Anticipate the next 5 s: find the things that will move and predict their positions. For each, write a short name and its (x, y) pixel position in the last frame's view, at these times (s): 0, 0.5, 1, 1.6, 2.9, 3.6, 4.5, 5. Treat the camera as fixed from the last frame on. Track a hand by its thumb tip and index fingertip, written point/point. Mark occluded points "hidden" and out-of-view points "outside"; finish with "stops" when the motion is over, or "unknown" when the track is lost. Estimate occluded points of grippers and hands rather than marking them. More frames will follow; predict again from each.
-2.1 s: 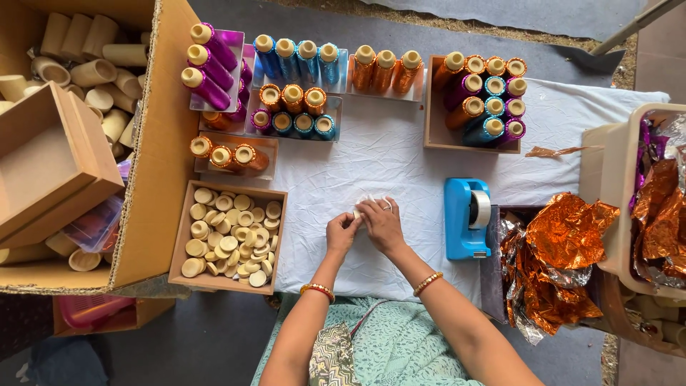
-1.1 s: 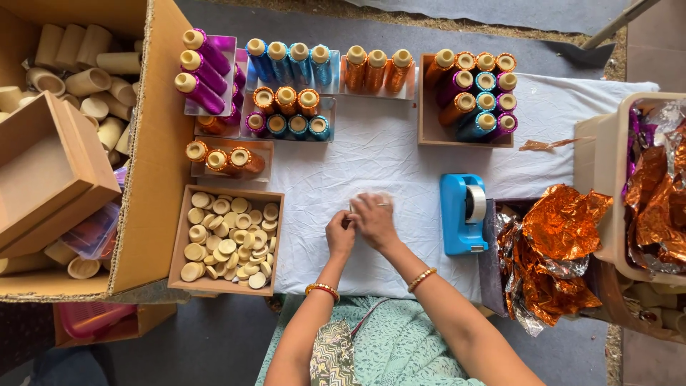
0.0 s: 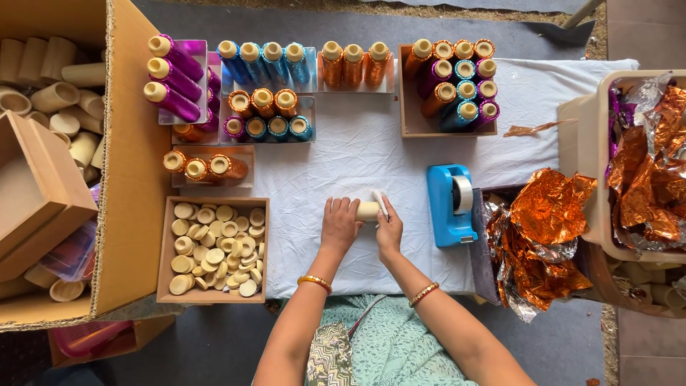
plain wooden tube: (361, 211) (353, 206) (344, 207) (341, 205) (334, 215) (337, 209) (342, 210) (342, 202)
small white rubbing cloth: (382, 205) (381, 199) (361, 216) (364, 204) (360, 233) (367, 223) (367, 219) (388, 216)
left hand: (364, 223)/(358, 199) (367, 216)/(342, 186) (351, 203)/(328, 193) (339, 198)/(333, 203) (331, 203)/(321, 208) (334, 198)/(323, 202) (338, 197)/(326, 202) (318, 191)/(324, 190)
right hand: (377, 210)/(381, 194) (381, 206)/(382, 190) (363, 224)/(361, 205) (368, 227)/(359, 209) (354, 235)/(353, 227) (361, 223)/(359, 212) (368, 231)/(359, 225) (384, 217)/(384, 210)

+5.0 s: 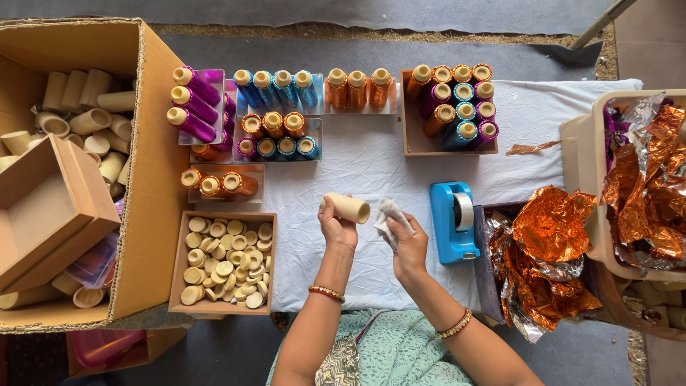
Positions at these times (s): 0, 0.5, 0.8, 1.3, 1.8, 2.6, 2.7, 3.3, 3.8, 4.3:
small white rubbing cloth: (390, 220) (377, 228) (374, 232) (369, 228) (370, 242) (378, 235) (378, 234) (374, 222) (376, 219) (382, 232)
left hand: (324, 197)/(330, 197) (315, 194)/(333, 194) (319, 192)/(329, 192) (317, 199)/(337, 203) (314, 200)/(326, 204) (325, 197)/(344, 204) (328, 195)/(343, 202) (327, 195)/(341, 203) (330, 193)/(330, 200) (321, 194)/(335, 197)
right hand: (386, 221)/(386, 214) (372, 224)/(374, 217) (368, 223)/(364, 218) (377, 241)/(366, 234) (365, 243)/(358, 232) (371, 226)/(369, 227) (371, 225)/(367, 224) (379, 236)/(368, 230) (371, 235)/(365, 227) (384, 226)/(381, 220)

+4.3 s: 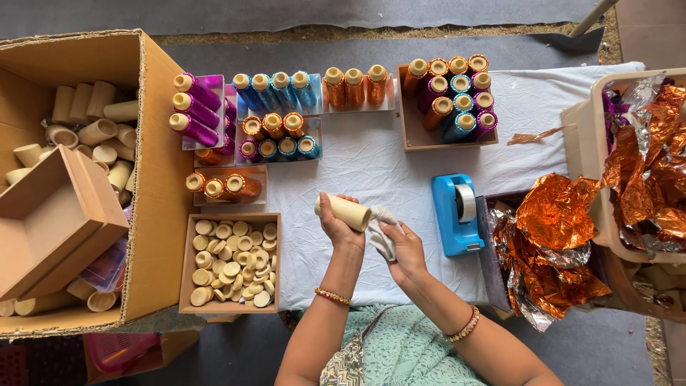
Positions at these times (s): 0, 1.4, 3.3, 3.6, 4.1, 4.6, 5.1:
plain wooden tube: (344, 211) (338, 203) (358, 172) stops
small white rubbing cloth: (382, 231) (375, 224) (381, 205) (379, 202) (383, 211) (343, 210) (349, 218)
round wooden cap: hidden hidden hidden hidden (255, 225) (340, 219) (348, 211)
left hand: (319, 195)/(334, 197) (312, 190)/(319, 192) unknown
right hand: (383, 224)/(381, 218) (374, 222)/(370, 214) (380, 219)/(382, 195) (383, 216)/(380, 198) (386, 221)/(381, 207) (352, 225)/(340, 212) (345, 226)/(342, 215)

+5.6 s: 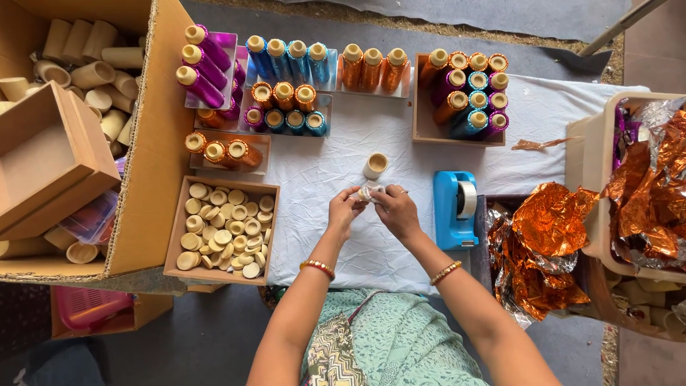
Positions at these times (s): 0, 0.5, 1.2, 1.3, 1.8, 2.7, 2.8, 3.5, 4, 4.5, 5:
left hand: (353, 197)/(359, 188) (366, 214)/(365, 194) (367, 212)/(364, 198) (367, 212)/(364, 198) (369, 212)/(366, 199) (366, 196)/(362, 196) (366, 195)/(363, 194) (369, 193)/(368, 194) (371, 195)/(368, 189) (369, 199)/(365, 194) (363, 198)/(360, 195)
right hand: (374, 205)/(369, 196) (376, 208)/(373, 200) (370, 207)/(368, 200) (367, 208)/(364, 203) (371, 208)/(369, 205) (374, 194)/(368, 185) (373, 195)/(369, 186) (380, 193)/(378, 182) (379, 193)/(378, 180) (375, 196)/(372, 183) (369, 198)/(366, 184)

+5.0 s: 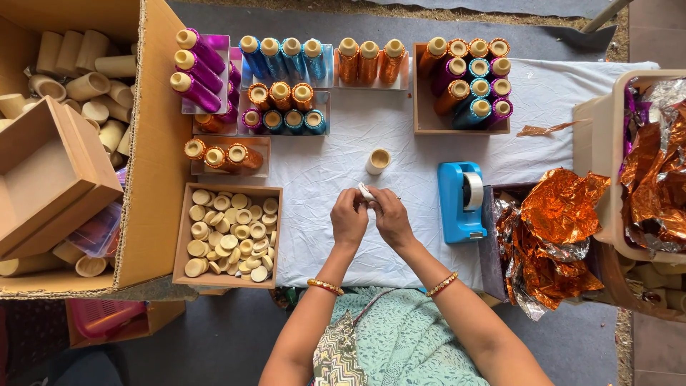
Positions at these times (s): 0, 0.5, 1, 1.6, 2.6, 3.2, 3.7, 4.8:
small white rubbing cloth: (366, 193) (370, 191) (383, 197) (367, 192) hidden (365, 203) (365, 202) (358, 201)
left hand: (366, 200)/(362, 197) (366, 199)/(362, 197) (356, 213)/(349, 197) (360, 208)/(356, 185) (363, 204)/(363, 192) stops
right hand: (372, 200)/(368, 186) (373, 198)/(371, 185) (382, 202)/(381, 190) (368, 201)/(366, 192) (367, 204)/(363, 200) stops

